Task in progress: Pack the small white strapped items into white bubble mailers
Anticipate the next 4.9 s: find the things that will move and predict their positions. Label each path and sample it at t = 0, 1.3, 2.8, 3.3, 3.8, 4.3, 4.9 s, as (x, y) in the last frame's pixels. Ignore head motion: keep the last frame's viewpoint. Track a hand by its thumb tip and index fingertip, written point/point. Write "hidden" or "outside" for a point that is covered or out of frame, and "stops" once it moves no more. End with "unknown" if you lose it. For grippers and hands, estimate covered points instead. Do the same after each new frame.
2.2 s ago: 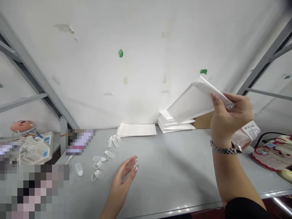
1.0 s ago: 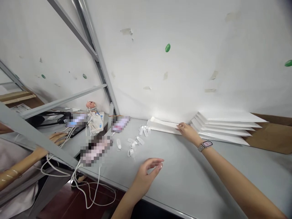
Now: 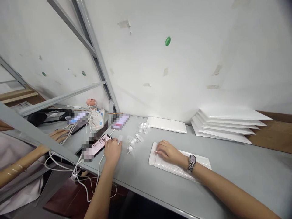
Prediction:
white bubble mailer: (179, 162) (187, 164) (181, 163) (180, 165) (182, 168) (184, 169) (183, 166)
small white strapped item: (120, 140) (157, 155) hidden hidden hidden hidden hidden
small white strapped item: (130, 150) (130, 150) (132, 148) (145, 148) (153, 147) (156, 152) hidden
left hand: (121, 141)/(117, 141) (156, 157)/(164, 156) (132, 147)/(131, 147) (147, 147)/(146, 146) (153, 149)/(152, 145) (158, 152)/(162, 155) (132, 149)/(131, 148)
right hand: (156, 151)/(157, 153) (164, 145)/(172, 149) (165, 139)/(173, 145) (161, 142)/(170, 148) stops

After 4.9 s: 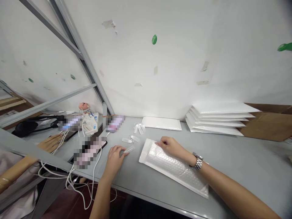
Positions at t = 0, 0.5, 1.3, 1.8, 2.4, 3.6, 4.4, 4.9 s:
white bubble mailer: (173, 165) (175, 165) (171, 167) (162, 152) (161, 149) outside (226, 105) (226, 105)
small white strapped item: (129, 150) (143, 155) (150, 147) hidden hidden hidden hidden hidden
left hand: (127, 151)/(126, 150) (141, 155)/(145, 153) (151, 151)/(147, 143) (150, 150)/(137, 138) (161, 156)/(160, 151) (144, 149)/(145, 143) (139, 154)/(141, 150) (139, 155)/(141, 151)
right hand: (156, 141)/(165, 147) (156, 143)/(164, 148) (158, 137)/(165, 146) (170, 128)/(171, 139) (161, 137)/(158, 130) outside (164, 129)/(166, 120) (169, 128)/(169, 125)

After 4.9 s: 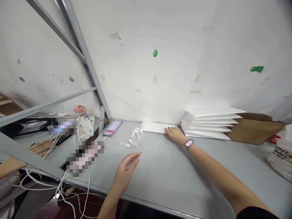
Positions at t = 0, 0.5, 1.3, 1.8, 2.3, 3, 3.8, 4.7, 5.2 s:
white bubble mailer: (159, 128) (167, 117) (175, 180) (179, 178) (181, 178) (183, 179) (185, 178) (183, 179) (182, 178)
small white strapped item: (125, 144) (125, 144) (125, 148) (148, 159) (148, 157) (155, 158) hidden hidden hidden
small white strapped item: (133, 142) (133, 142) (133, 142) (133, 142) (133, 142) (133, 142) (133, 142) (133, 142) (143, 160)
left hand: (139, 157)/(141, 154) (139, 157)/(141, 153) (125, 149)/(125, 148) (144, 158)/(150, 157) (144, 156)/(150, 155) (155, 160)/(159, 162) (160, 167)/(157, 163) (133, 144)/(132, 144) (141, 161)/(144, 158)
right hand: (166, 133)/(165, 129) (181, 123)/(180, 125) (154, 152)/(155, 157) (156, 154)/(157, 159) (158, 155)/(158, 160) (159, 157)/(158, 161) (153, 152)/(156, 158) (150, 155)/(153, 161) (150, 158)/(152, 161)

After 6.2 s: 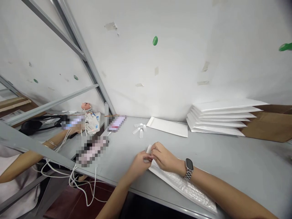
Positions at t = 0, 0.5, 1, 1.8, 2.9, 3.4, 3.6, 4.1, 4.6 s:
white bubble mailer: (180, 176) (179, 178) (179, 178) (179, 177) (181, 175) (182, 176) (181, 177) (180, 177) (180, 167)
small white strapped item: (136, 131) (136, 131) (136, 131) (133, 138) (154, 150) hidden hidden hidden hidden
small white strapped item: (141, 133) (141, 133) (141, 133) (141, 133) (141, 133) (141, 133) (146, 136) (145, 137) (133, 147)
left hand: (151, 162)/(156, 162) (136, 134)/(134, 129) (137, 133)/(135, 130) (130, 136)/(130, 134) (151, 152)/(156, 151) (160, 165)/(158, 163) (144, 139)/(142, 135) (144, 138)/(142, 139) (134, 148)/(134, 146)
right hand: (152, 155)/(153, 160) (152, 153)/(154, 159) (152, 153)/(154, 159) (153, 153)/(154, 158) (159, 148)/(158, 152) (155, 153)/(155, 158) (155, 150)/(156, 155) (153, 149)/(153, 145) (162, 156)/(169, 149)

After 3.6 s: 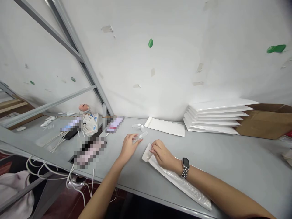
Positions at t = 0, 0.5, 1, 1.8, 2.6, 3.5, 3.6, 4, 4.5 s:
white bubble mailer: (177, 175) (176, 176) (176, 166) (178, 159) (176, 135) (167, 147) (167, 151) (162, 161) (273, 86)
small white strapped item: (142, 136) (142, 137) (130, 147) (131, 141) (129, 141) stops
left hand: (141, 140)/(139, 136) (142, 139)/(140, 139) (132, 148)/(131, 147) (131, 141)/(132, 138) (130, 141)/(133, 135) (166, 158)/(161, 145) (164, 157)/(163, 149) (161, 156)/(161, 157) (151, 152)/(151, 145)
right hand: (152, 150)/(152, 155) (150, 149)/(150, 145) (159, 155)/(166, 149) (168, 146)/(175, 145) (177, 137)/(181, 125) (171, 135)/(167, 130) (173, 133)/(167, 128) (176, 150)/(167, 140) outside

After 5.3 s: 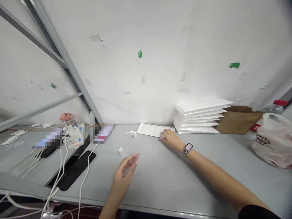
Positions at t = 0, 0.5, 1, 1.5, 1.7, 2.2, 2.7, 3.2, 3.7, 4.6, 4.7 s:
white bubble mailer: (156, 131) (173, 177) (175, 184) (178, 186) (178, 185) (178, 188) (177, 187) (179, 188) (180, 192) (185, 192) (185, 192)
small white strapped item: (121, 151) (121, 151) (128, 151) (151, 155) (151, 154) hidden hidden hidden hidden hidden hidden
small white strapped item: (135, 134) (135, 134) (135, 134) (135, 134) (135, 134) (134, 136) (144, 142) (153, 149) (154, 153) hidden hidden
left hand: (136, 161)/(137, 157) (122, 149)/(116, 142) (129, 147)/(128, 147) (149, 154)/(150, 154) (149, 153)/(150, 152) (137, 137)/(134, 130) (145, 137)/(143, 135) (152, 146)/(149, 145) (155, 151)/(153, 149) (160, 154)/(162, 159) (161, 157)/(164, 165)
right hand: (160, 138)/(160, 135) (160, 164)/(164, 167) (150, 149)/(152, 155) (152, 153)/(154, 160) (153, 153)/(153, 160) (150, 152)/(153, 160) (154, 147)/(155, 153) (159, 148)/(157, 148) (156, 154)/(154, 152) (160, 153)/(157, 149) (161, 151)/(160, 147)

